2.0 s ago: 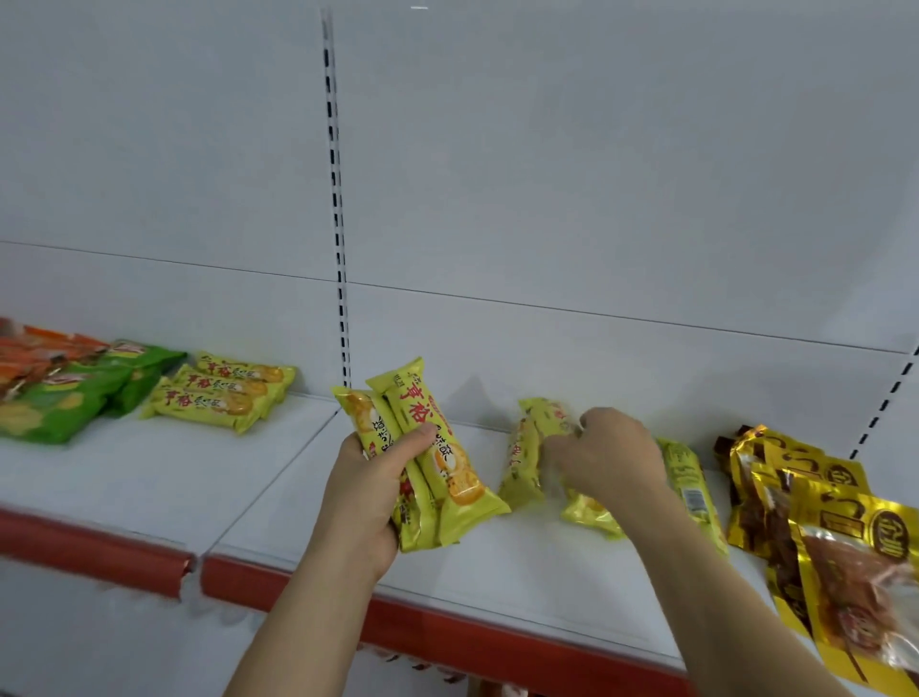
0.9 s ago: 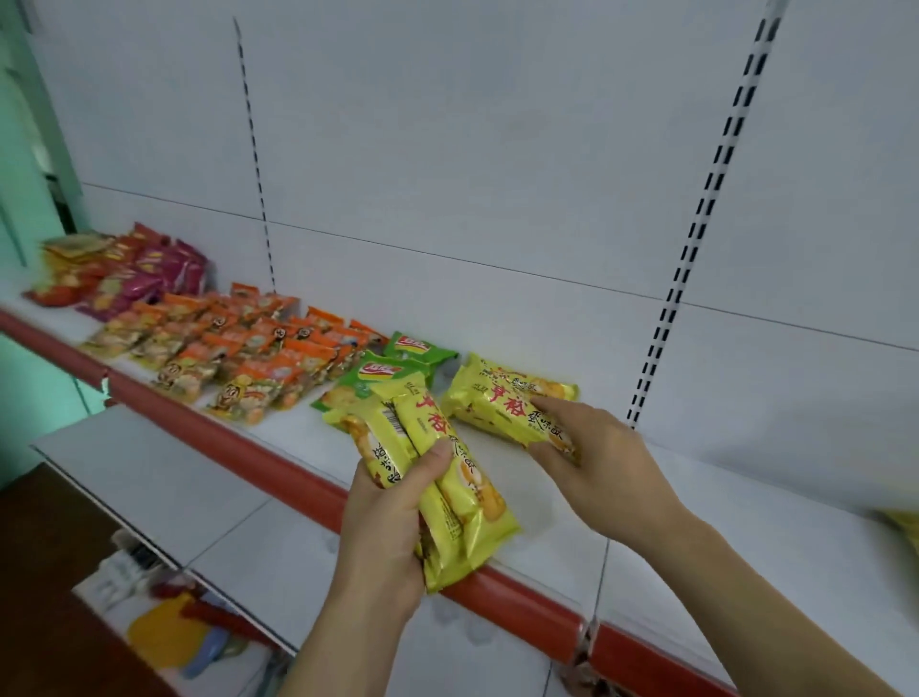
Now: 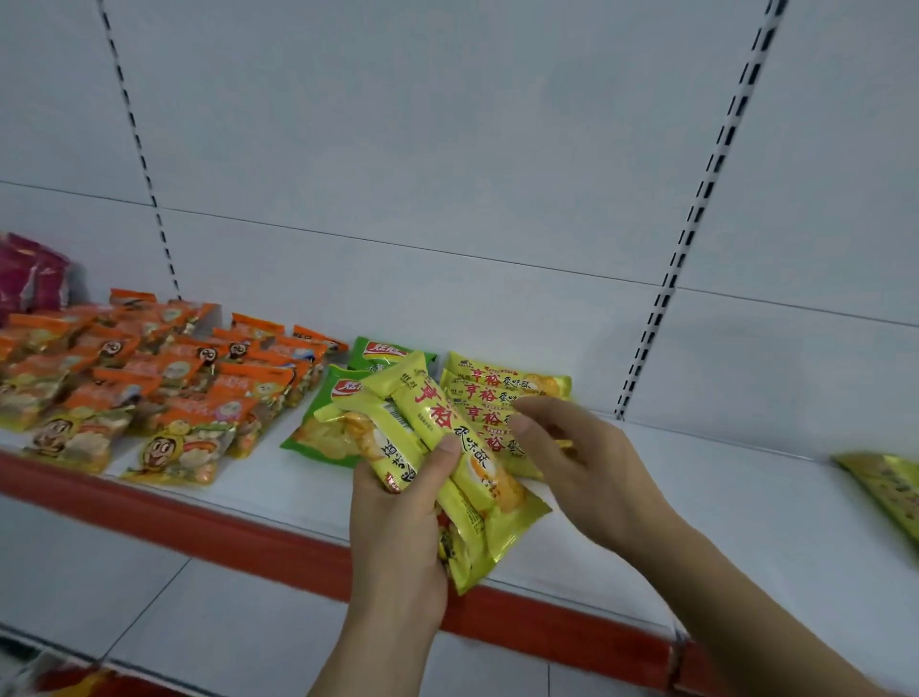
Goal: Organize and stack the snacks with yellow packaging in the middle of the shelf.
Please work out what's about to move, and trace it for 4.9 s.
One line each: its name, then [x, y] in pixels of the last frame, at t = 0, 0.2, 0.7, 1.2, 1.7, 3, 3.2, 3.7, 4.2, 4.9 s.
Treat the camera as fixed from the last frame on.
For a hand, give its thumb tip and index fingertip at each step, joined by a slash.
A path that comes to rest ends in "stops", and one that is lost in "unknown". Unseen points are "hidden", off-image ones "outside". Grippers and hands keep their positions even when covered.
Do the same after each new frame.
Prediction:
yellow biscuit pack: [452, 443] [469, 440] [481, 463] [551, 483] stops
yellow biscuit pack: [409, 481] [426, 499] [388, 508] [414, 507] [475, 459] [501, 516] [493, 511] stops
yellow biscuit pack: [887, 489] [887, 489] [887, 489] [887, 489] [887, 489] [887, 489] [887, 489] [887, 489] [887, 489] outside
left hand: [457, 438]/[427, 411] [464, 452]/[446, 420] [352, 431]/[389, 437] [375, 430]/[419, 432] [440, 423]/[439, 432] [498, 515]/[492, 459] [465, 517]/[475, 474] [546, 506]/[543, 475] outside outside
right hand: [510, 428]/[506, 406] [484, 484]/[483, 430] [521, 495]/[513, 455] [522, 477]/[524, 448] [512, 495]/[507, 453] [523, 539]/[526, 495] [522, 530]/[527, 493] [609, 523]/[624, 478] outside outside

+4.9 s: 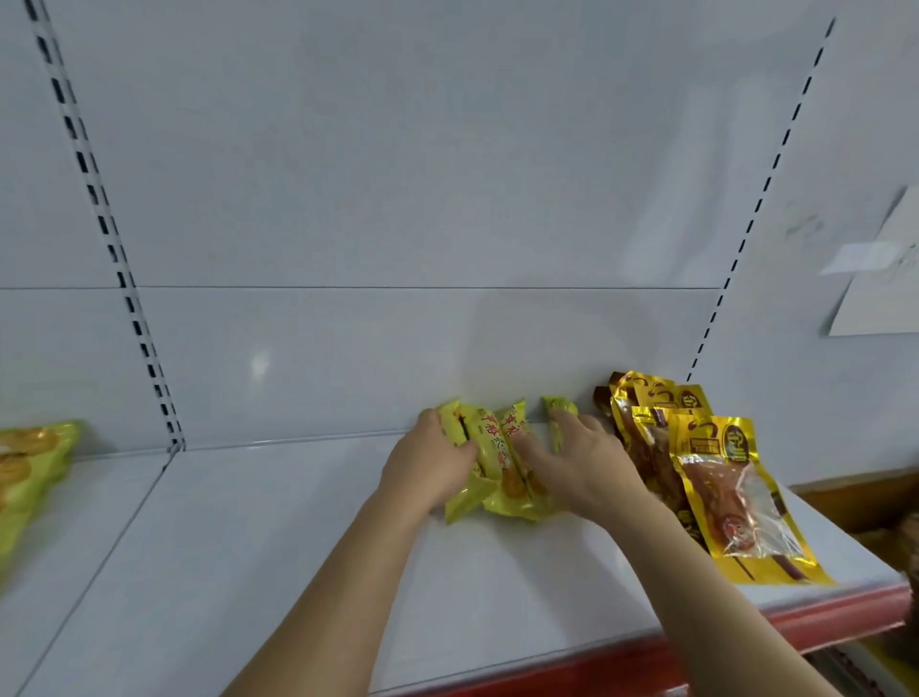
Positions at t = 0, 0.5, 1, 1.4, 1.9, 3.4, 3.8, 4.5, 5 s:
yellow biscuit pack: [560, 424] [553, 439] [519, 425] [313, 503] outside outside outside outside outside
yellow biscuit pack: [524, 453] [529, 430] [476, 442] [221, 474] hidden outside outside outside outside
yellow biscuit pack: [495, 460] [517, 472] [471, 476] [276, 567] outside outside outside outside outside
yellow biscuit pack: [464, 460] [497, 438] [434, 451] [216, 569] outside outside outside outside outside
left hand: [473, 441]/[449, 427] [539, 426]/[534, 439] [452, 402]/[502, 406] [258, 515]/[318, 499] outside outside outside outside outside
right hand: [516, 432]/[551, 410] [543, 474]/[540, 439] [521, 469]/[527, 404] [332, 568]/[332, 476] outside outside outside outside outside

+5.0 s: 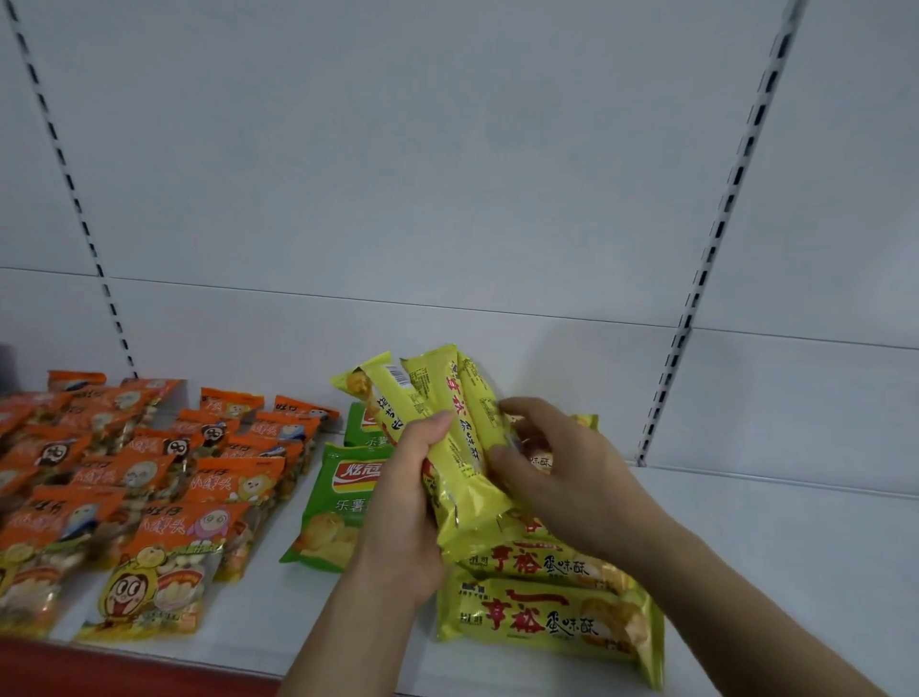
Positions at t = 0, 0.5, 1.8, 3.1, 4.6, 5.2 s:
yellow biscuit pack: [491, 424] [551, 429] [518, 443] stops
yellow biscuit pack: [457, 417] [472, 424] [449, 426] [521, 425] hidden hidden
yellow biscuit pack: [424, 443] [434, 448] [410, 451] [428, 436] [518, 438] [515, 454]
left hand: [463, 409]/[507, 417] [479, 430]/[495, 435] [453, 430]/[473, 418] [475, 393]/[477, 388] [490, 416]/[524, 408] [537, 446]/[521, 406]
right hand: [492, 439]/[490, 399] [563, 460]/[550, 404] [546, 418]/[542, 391] [549, 473]/[547, 416] [554, 474]/[538, 441] [528, 495]/[530, 469]

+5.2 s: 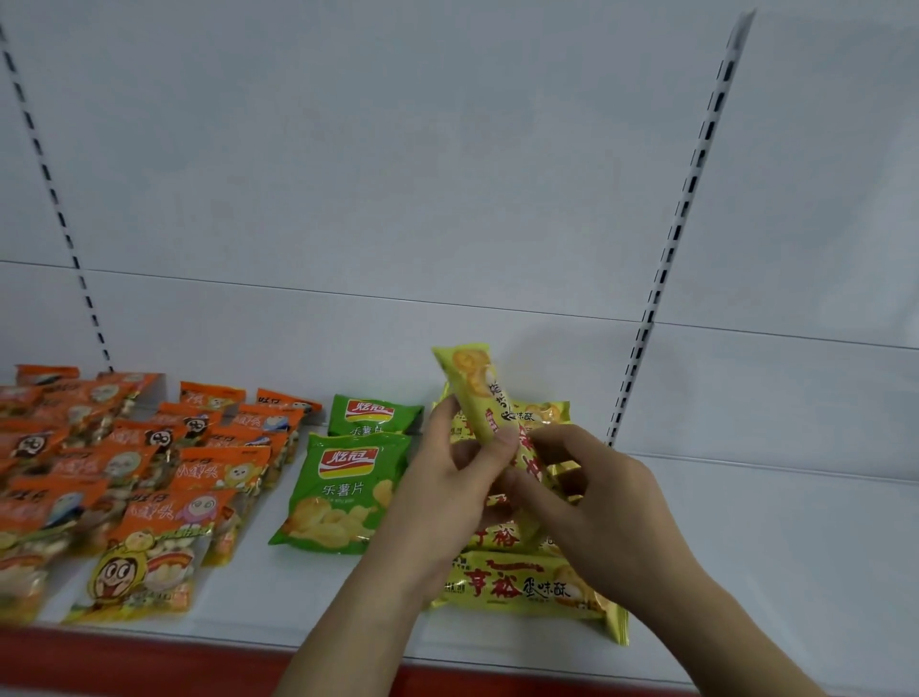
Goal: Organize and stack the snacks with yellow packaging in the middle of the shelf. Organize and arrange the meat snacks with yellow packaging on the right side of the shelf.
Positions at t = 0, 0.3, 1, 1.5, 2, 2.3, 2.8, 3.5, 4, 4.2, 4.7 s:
yellow biscuit pack: [495, 428] [481, 501] [498, 482] [463, 477] stops
left hand: [515, 424]/[500, 390] [517, 452]/[520, 446] [471, 472]/[471, 437] [646, 495]/[599, 449] outside outside outside outside outside outside outside
right hand: [507, 466]/[508, 444] [535, 502]/[498, 426] [524, 512]/[524, 460] [702, 546]/[708, 471] outside outside outside outside outside outside outside

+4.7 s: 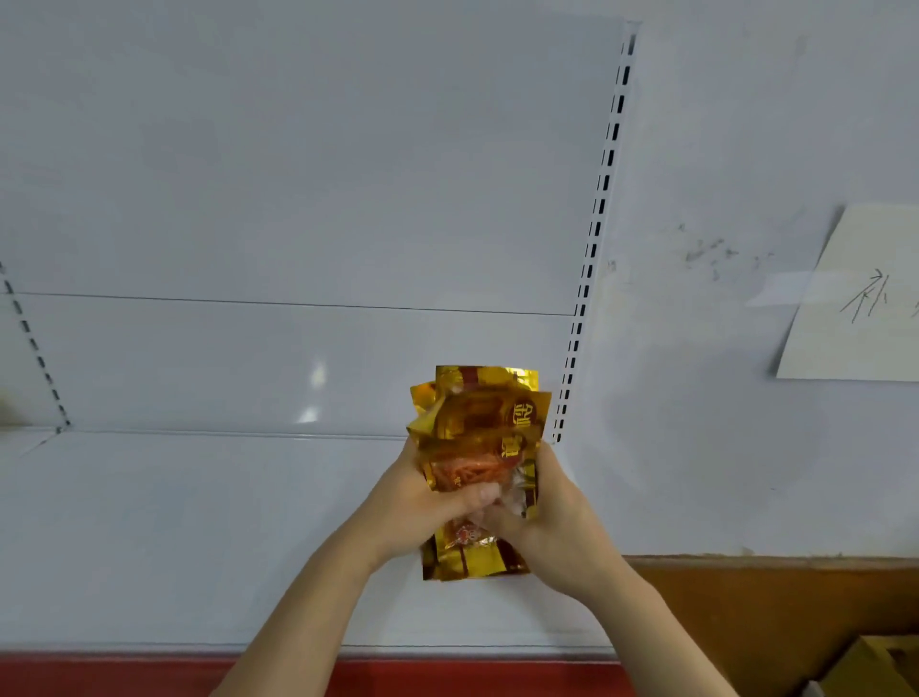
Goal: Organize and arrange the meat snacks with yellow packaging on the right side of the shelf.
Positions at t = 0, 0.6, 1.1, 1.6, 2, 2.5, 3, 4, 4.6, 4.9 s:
gold meat snack packet: [481, 481] [278, 504] outside [2, 438] [42, 441] [37, 453] [41, 434] hidden hidden outside
gold meat snack packet: hidden [204, 589] outside outside outside outside outside outside outside outside
bunch of gold meat snack packets: [467, 457] [228, 478] outside outside outside outside outside outside outside outside
left hand: [506, 489]/[473, 432] [244, 502]/[264, 460] outside outside outside outside outside outside outside outside
right hand: [470, 500]/[493, 448] [270, 497]/[291, 470] outside [18, 437]/[39, 406] [64, 435]/[55, 419] [29, 457]/[80, 438] outside/[46, 435] outside outside outside/[24, 398]

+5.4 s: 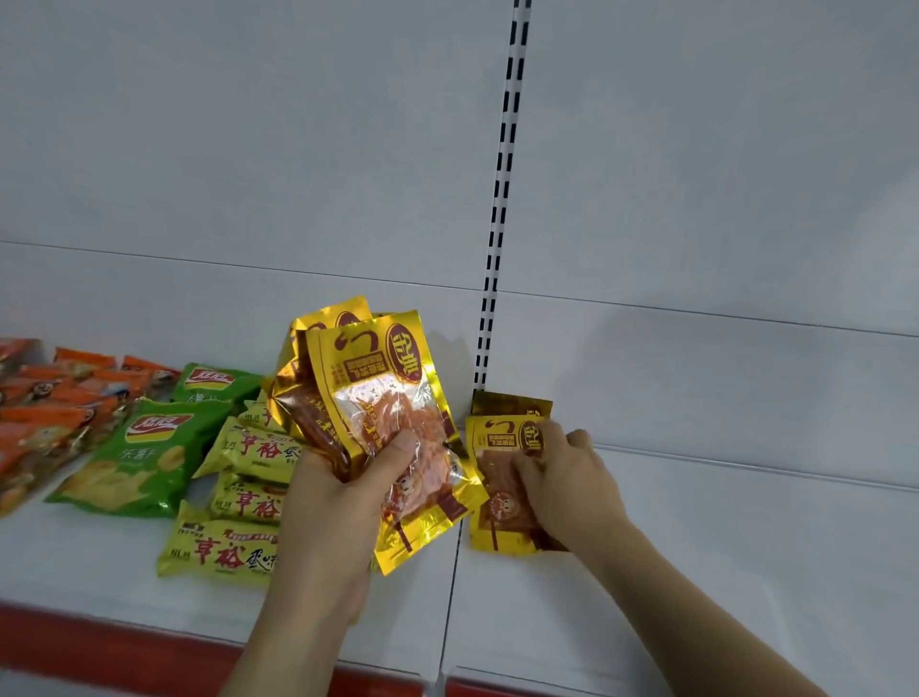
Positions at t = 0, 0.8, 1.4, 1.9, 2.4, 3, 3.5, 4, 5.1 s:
gold meat snack packet: [508, 483] [512, 466] [516, 448] [516, 448] [516, 448] [516, 448] [516, 448] [516, 448] hidden
gold meat snack packet: [398, 431] [481, 458] [566, 486] [514, 533] hidden hidden hidden [550, 549] hidden
gold meat snack packet: [302, 388] [402, 401] [390, 444] [380, 464] [488, 532] [653, 577] [681, 547] [659, 501] hidden
bunch of gold meat snack packets: [359, 417] [442, 438] [456, 444] [448, 466] [476, 525] [551, 528] [508, 530] [438, 497] [609, 535]
left hand: [410, 437]/[394, 409] [487, 459]/[478, 428] [411, 435]/[415, 418] [397, 459]/[398, 436] [507, 519]/[486, 493] [614, 534]/[587, 490] [506, 518]/[487, 495] [434, 473]/[411, 489] [607, 507]/[579, 477]
right hand: [519, 447]/[536, 424] [492, 460]/[502, 452] [585, 494]/[595, 426] [526, 530]/[538, 507] [508, 540]/[532, 532] [660, 562]/[654, 543] [691, 527]/[741, 453] [646, 513]/[689, 434] [625, 502]/[666, 387]

